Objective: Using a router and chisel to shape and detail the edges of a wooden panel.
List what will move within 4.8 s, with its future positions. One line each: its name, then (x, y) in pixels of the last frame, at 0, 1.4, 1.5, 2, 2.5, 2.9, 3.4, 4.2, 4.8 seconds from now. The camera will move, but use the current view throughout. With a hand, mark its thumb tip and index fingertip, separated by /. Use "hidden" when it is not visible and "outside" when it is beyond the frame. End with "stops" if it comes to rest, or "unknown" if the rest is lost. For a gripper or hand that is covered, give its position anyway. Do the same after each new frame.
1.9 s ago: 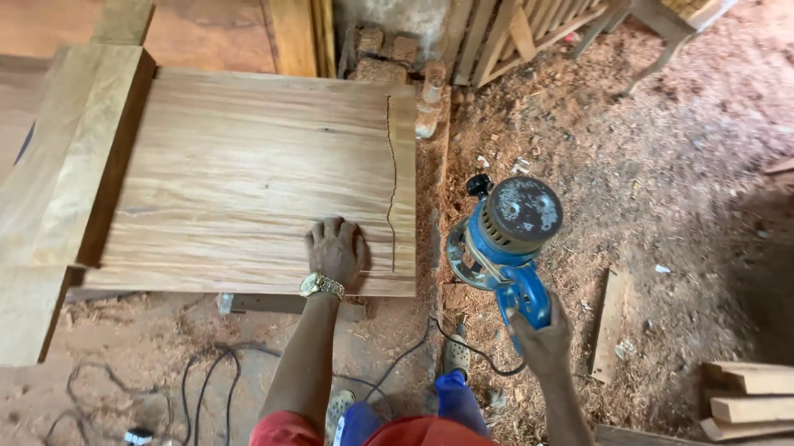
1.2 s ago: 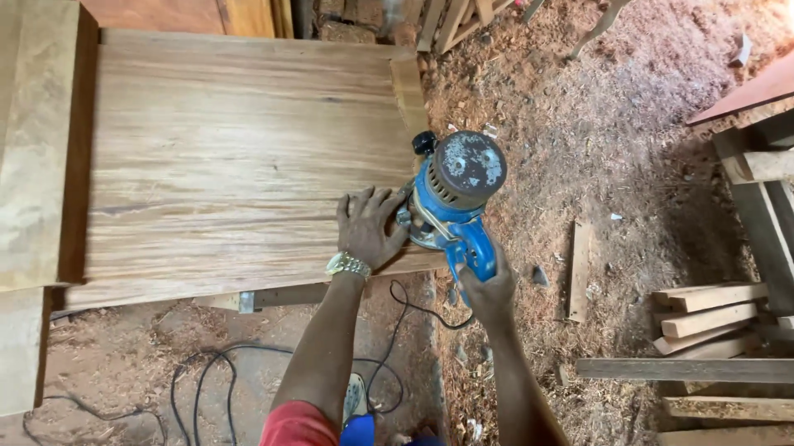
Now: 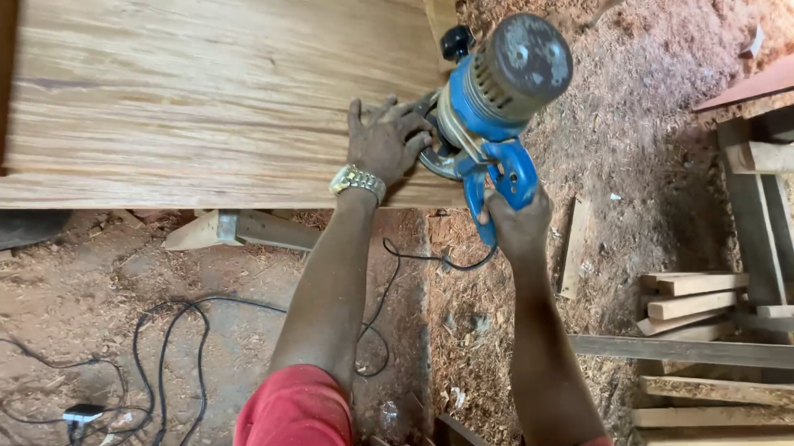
blue electric router: (489, 107) (477, 109) (476, 107) (474, 101) (473, 96) (474, 98) (476, 105) (476, 100) (482, 111)
left hand: (434, 138)/(429, 132) (426, 126)/(421, 122) (426, 125)/(420, 122) (423, 118)/(418, 115) (421, 118)/(416, 113) (421, 120)/(416, 116) (421, 128)/(414, 125) (420, 125)/(415, 121) (427, 139)/(419, 128)
right hand: (492, 192)/(500, 178) (484, 177)/(493, 167) (486, 175)/(501, 166) (482, 168)/(491, 155) (481, 162)/(489, 154) (481, 167)/(490, 154) (484, 177)/(493, 163) (481, 173)/(492, 161) (486, 188)/(496, 177)

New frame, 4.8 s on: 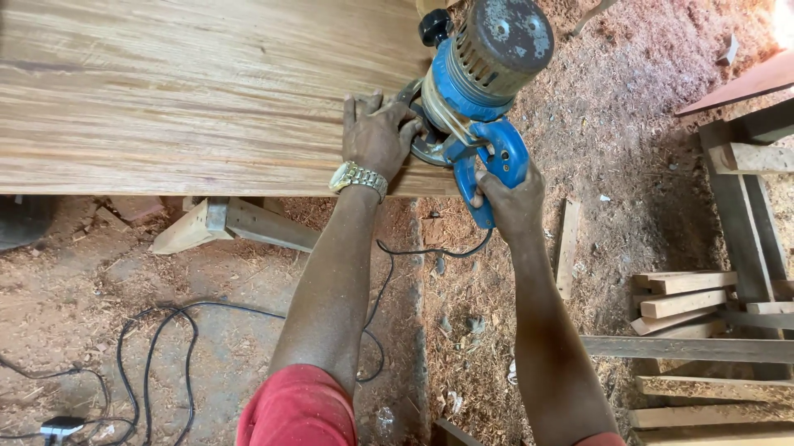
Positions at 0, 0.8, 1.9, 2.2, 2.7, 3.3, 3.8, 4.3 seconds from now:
blue electric router: (474, 94) (480, 105) (474, 88) (470, 79) (467, 73) (466, 68) (467, 63) (468, 57)
left hand: (419, 124)/(411, 114) (429, 134)/(424, 130) (422, 121)/(416, 112) (417, 109)/(414, 104) (415, 102)/(410, 99) (413, 97)/(407, 89) (416, 93)/(410, 88) (418, 88)/(413, 83)
right hand: (480, 171)/(489, 160) (486, 183)/(496, 157) (479, 164)/(486, 154) (478, 155)/(483, 145) (476, 148)/(483, 136) (475, 143)/(480, 134) (476, 138)/(483, 130) (478, 133)/(484, 121)

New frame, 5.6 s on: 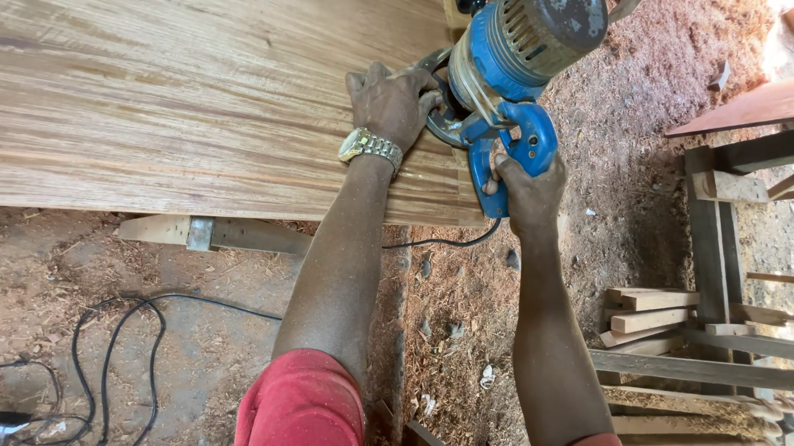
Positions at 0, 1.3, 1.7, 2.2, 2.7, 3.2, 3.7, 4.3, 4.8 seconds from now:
blue electric router: (504, 73) (499, 99) (498, 107) (499, 118) (504, 136) (508, 148) (510, 151) (504, 137) (502, 122)
left hand: (441, 99)/(431, 87) (432, 121)/(431, 120) (429, 129)/(430, 118) (435, 141)/(431, 140) (440, 155)/(434, 150) (445, 166)/(437, 157) (443, 166)/(436, 154) (440, 157)/(433, 148) (435, 144)/(431, 137)
right hand: (501, 157)/(507, 151) (492, 188)/(504, 170) (490, 197)/(502, 155) (491, 207)/(499, 193) (496, 220)/(507, 212) (499, 235)/(510, 221) (498, 237)/(509, 228) (497, 224)/(509, 210) (497, 209)/(507, 199)

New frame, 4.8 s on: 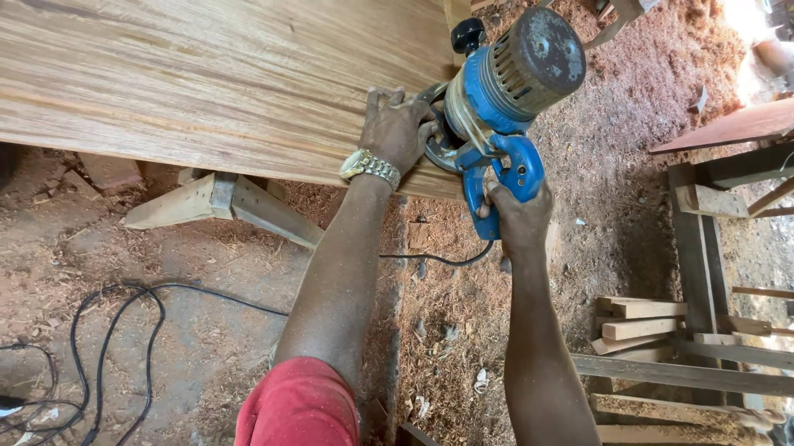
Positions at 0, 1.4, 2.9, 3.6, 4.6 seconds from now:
right hand: (491, 182)/(500, 174) (493, 187)/(503, 180) (491, 171)/(502, 160) (489, 181)/(504, 157) (493, 196)/(501, 187)

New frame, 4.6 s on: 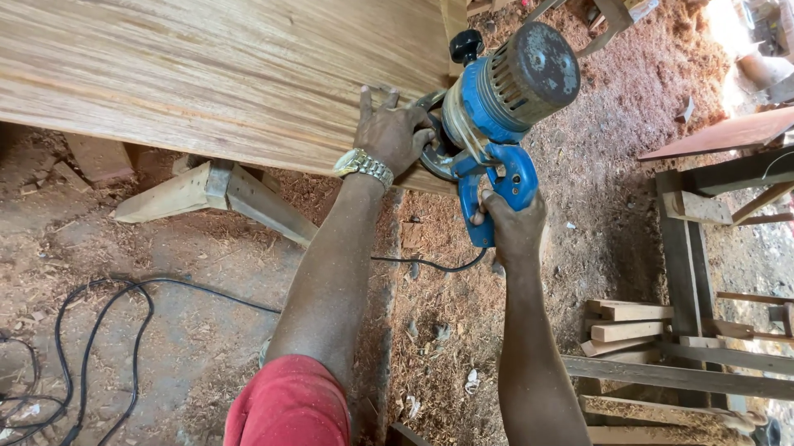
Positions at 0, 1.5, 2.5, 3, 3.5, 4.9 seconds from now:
blue electric router: (493, 114) (489, 106) (495, 131) (493, 121) (490, 113) (490, 111)
left hand: (434, 134)/(428, 129) (427, 128)/(422, 115) (437, 144)/(431, 136) (434, 139)/(429, 133) (429, 133)/(425, 126) (432, 131)/(424, 113)
right hand: (487, 190)/(495, 182) (484, 185)/(494, 173) (483, 205)/(494, 177) (486, 198)/(496, 188) (484, 191)/(491, 180) (485, 188)/(495, 177)

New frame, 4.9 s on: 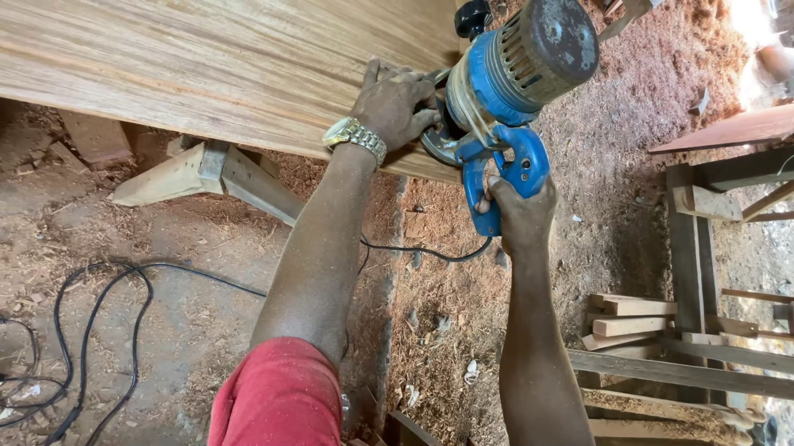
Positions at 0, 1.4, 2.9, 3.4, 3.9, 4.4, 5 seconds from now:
blue electric router: (502, 94) (504, 106) (503, 109) (501, 104) (502, 107) (506, 122) (508, 126)
left hand: (439, 116)/(431, 96) (443, 127)/(433, 119) (440, 126)/(432, 113) (439, 124)/(431, 111) (440, 127)/(432, 112) (447, 138)/(436, 137) (447, 141)/(436, 138)
right hand: (494, 177)/(504, 165) (495, 189)/(506, 178) (493, 192)/(505, 179) (491, 189)/(505, 168) (493, 192)/(507, 177) (494, 204)/(506, 194) (491, 210)/(503, 198)

